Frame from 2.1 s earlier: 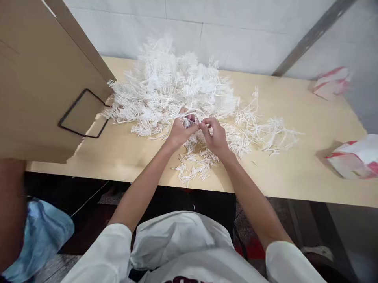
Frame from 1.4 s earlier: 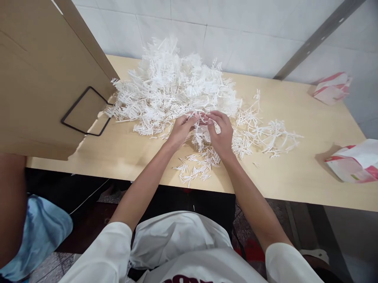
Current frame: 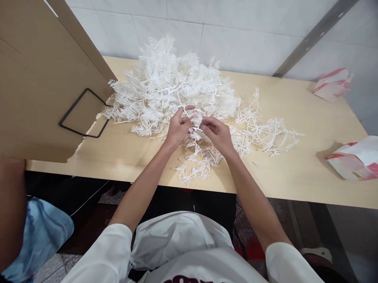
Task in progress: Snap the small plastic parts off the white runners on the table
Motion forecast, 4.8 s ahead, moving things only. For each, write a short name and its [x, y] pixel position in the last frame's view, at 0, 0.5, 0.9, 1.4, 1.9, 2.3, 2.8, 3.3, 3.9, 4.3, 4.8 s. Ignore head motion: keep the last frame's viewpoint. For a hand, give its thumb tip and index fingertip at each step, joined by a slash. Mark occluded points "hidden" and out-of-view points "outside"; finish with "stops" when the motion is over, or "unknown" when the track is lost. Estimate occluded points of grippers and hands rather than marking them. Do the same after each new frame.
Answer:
left hand: [197, 117]/[195, 108] [195, 113]/[198, 113] [202, 118]/[196, 125] [208, 126]/[205, 127] [207, 129]/[203, 130] [207, 128]/[204, 128] [204, 127]/[198, 129] [203, 123]/[201, 121] [205, 125]/[199, 121] [207, 128]/[200, 132] [204, 127]/[201, 130]
right hand: [202, 127]/[199, 120] [200, 126]/[206, 124] [201, 126]/[202, 122] [204, 122]/[204, 124] [207, 121]/[206, 130] [204, 121]/[207, 126] [202, 126]/[205, 129] [203, 122]/[202, 118] [204, 126]/[205, 124] [205, 129]/[204, 125] [209, 129]/[213, 128]

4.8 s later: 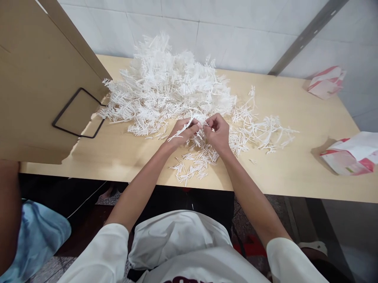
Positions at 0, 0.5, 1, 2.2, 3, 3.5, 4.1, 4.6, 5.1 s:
white branched plastic runner: [193, 122] [191, 120] [197, 121] [192, 122] [188, 119] [188, 119] [188, 115] [199, 120] [205, 125]
left hand: [201, 125]/[198, 128] [199, 118]/[197, 122] [204, 122]/[196, 123] [201, 122]/[192, 122] [200, 119]/[190, 115] [200, 122]/[191, 116] [195, 113]/[188, 117] [196, 118]/[204, 113] [206, 127]/[201, 121]
right hand: [206, 127]/[210, 127] [198, 124]/[201, 121] [199, 124]/[203, 124] [197, 125]/[197, 129] [210, 117]/[212, 115] [197, 127]/[197, 126] [212, 114]/[212, 124] [201, 122]/[202, 120] [215, 113]/[216, 112]

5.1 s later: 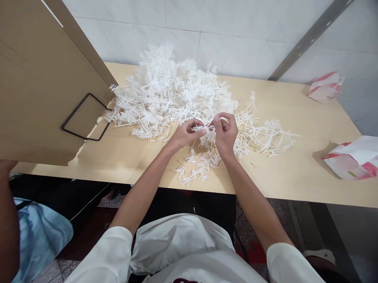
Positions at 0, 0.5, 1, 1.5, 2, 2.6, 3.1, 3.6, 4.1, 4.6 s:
white branched plastic runner: [206, 128] [206, 126] [200, 122] [196, 125] [197, 125] [195, 126] [198, 125] [198, 127] stops
left hand: [207, 130]/[203, 125] [203, 123]/[202, 120] [204, 122]/[199, 123] [200, 122]/[195, 121] [202, 122]/[193, 113] [193, 120]/[187, 113] [203, 125]/[193, 118] [202, 127]/[192, 120] [203, 128]/[196, 119] [198, 132]/[200, 124]
right hand: [217, 117]/[217, 116] [212, 121]/[209, 117] [206, 123]/[204, 117] [200, 125]/[201, 125] [201, 125]/[200, 133] [201, 131]/[198, 136] [199, 126]/[201, 128] [204, 122]/[203, 128] [200, 126]/[200, 128] [202, 127]/[200, 129]

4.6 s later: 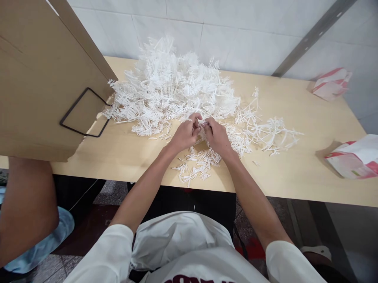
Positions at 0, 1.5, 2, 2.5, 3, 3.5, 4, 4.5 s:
left hand: [199, 129]/[201, 122] [203, 124]/[201, 126] [204, 123]/[203, 125] [201, 129]/[200, 129] [202, 129]/[202, 130] [203, 125]/[201, 127] [198, 125]/[201, 130] [193, 111]/[194, 112]
right hand: [203, 125]/[202, 127] [202, 122]/[202, 121] [203, 122]/[204, 123] [204, 130]/[204, 128] [206, 129]/[202, 129] [203, 124]/[201, 123] [203, 124]/[202, 125] [219, 112]/[216, 116]

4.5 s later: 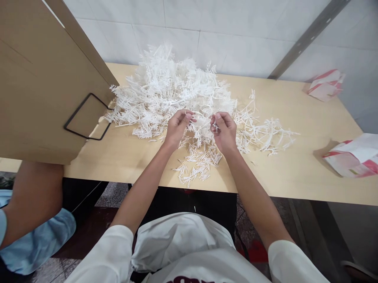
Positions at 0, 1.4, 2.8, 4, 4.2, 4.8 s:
left hand: [192, 114]/[193, 115] [204, 126]/[199, 127] [202, 122]/[195, 128] [201, 122]/[195, 126] [206, 127]/[198, 128] [204, 124]/[200, 127]
right hand: [216, 114]/[214, 117] [205, 128]/[203, 125] [199, 126]/[201, 124] [206, 121]/[203, 128] [202, 122]/[203, 125] [201, 124]/[202, 123]

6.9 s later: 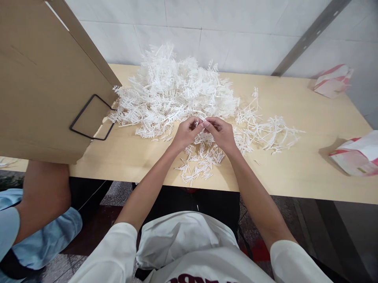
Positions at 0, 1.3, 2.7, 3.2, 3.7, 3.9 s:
white branched plastic runner: [202, 125] [205, 127] [200, 123] [196, 123] [190, 118] [195, 117]
left hand: [205, 124]/[202, 126] [206, 131]/[204, 133] [181, 104]/[185, 114] [168, 103]/[177, 108] [146, 104]/[157, 106] [160, 103]/[165, 107]
right hand: [205, 123]/[203, 122] [209, 130]/[207, 132] [206, 122]/[208, 114] [206, 127]/[212, 111] [215, 120]/[215, 112] [216, 119]/[226, 102]

